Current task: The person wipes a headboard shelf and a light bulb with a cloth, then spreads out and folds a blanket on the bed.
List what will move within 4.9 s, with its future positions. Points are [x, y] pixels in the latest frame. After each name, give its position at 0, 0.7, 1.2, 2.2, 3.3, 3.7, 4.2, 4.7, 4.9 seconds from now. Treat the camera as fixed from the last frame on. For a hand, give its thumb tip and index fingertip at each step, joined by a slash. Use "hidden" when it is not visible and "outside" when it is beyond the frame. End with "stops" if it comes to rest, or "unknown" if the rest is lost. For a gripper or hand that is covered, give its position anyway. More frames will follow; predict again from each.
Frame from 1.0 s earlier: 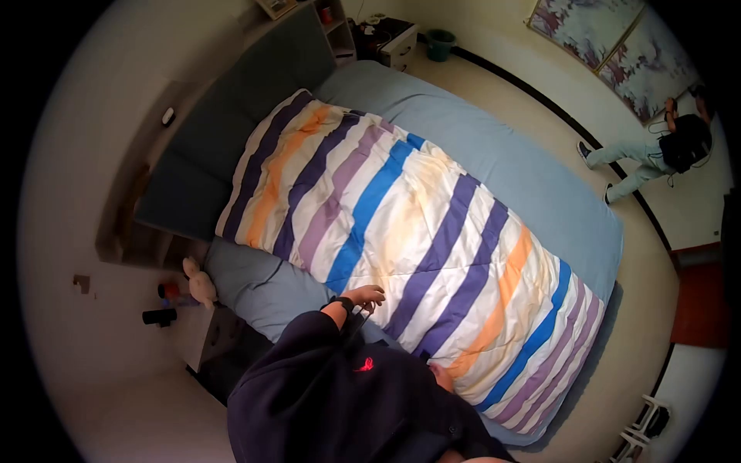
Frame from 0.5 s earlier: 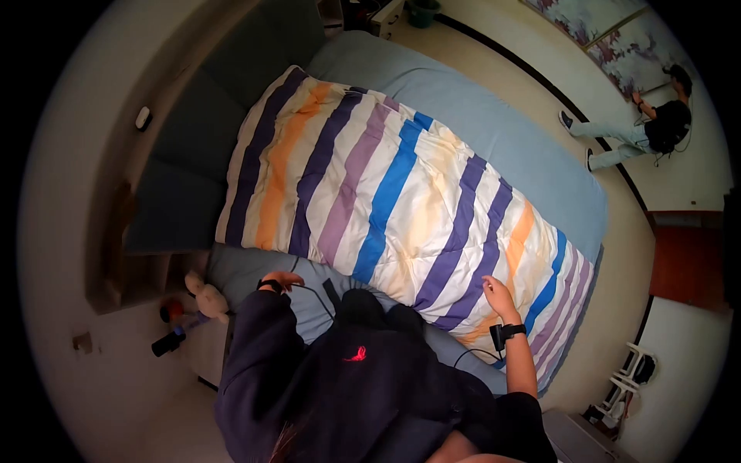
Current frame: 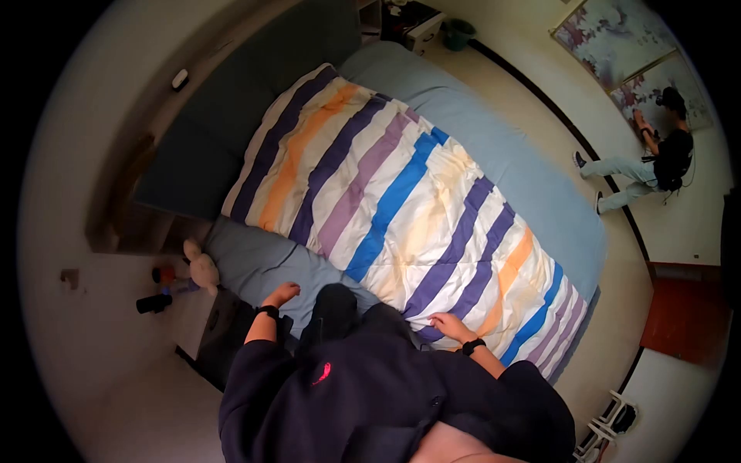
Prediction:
striped blanket: [399, 214] [386, 199] [372, 199] [433, 229] [469, 278] [492, 281] [466, 277] stops
left hand: [298, 288]/[299, 287] [255, 205]/[260, 214] [214, 198]/[216, 198] [314, 217]/[309, 197] [360, 284]/[370, 260] [387, 284]/[412, 266] [336, 290]/[349, 287] [325, 245]/[332, 242] [313, 241]/[316, 236]
right hand: [435, 320]/[431, 317] [392, 347]/[392, 346] [365, 277]/[369, 275] [348, 145]/[362, 139] [479, 318]/[482, 316] [549, 328]/[555, 326] [382, 388]/[378, 387] [393, 332]/[385, 337] [390, 308]/[386, 317]

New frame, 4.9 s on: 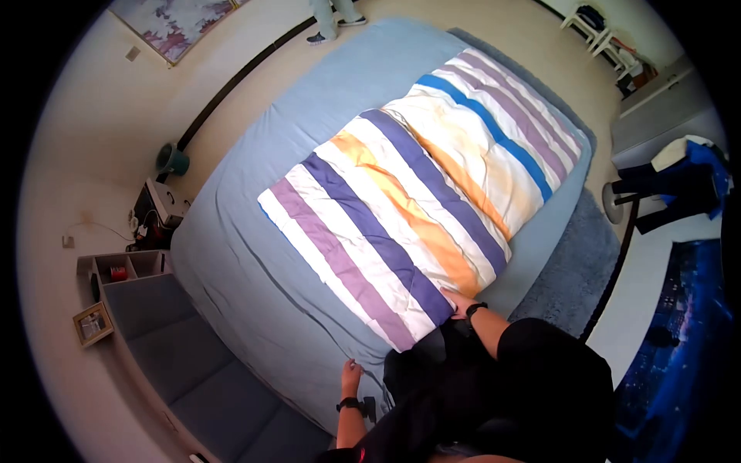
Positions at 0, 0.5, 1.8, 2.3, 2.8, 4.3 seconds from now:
striped blanket: [419, 191] [428, 187] [419, 184] [418, 206] [424, 214] hidden
left hand: [359, 364]/[355, 358] [409, 318]/[386, 322] [426, 295]/[416, 279] [413, 321]/[410, 313] [416, 411]/[428, 405] unknown
right hand: [440, 298]/[450, 297] [490, 260]/[485, 262] [427, 284]/[445, 268] [415, 312]/[427, 297] [412, 355]/[413, 341] unknown

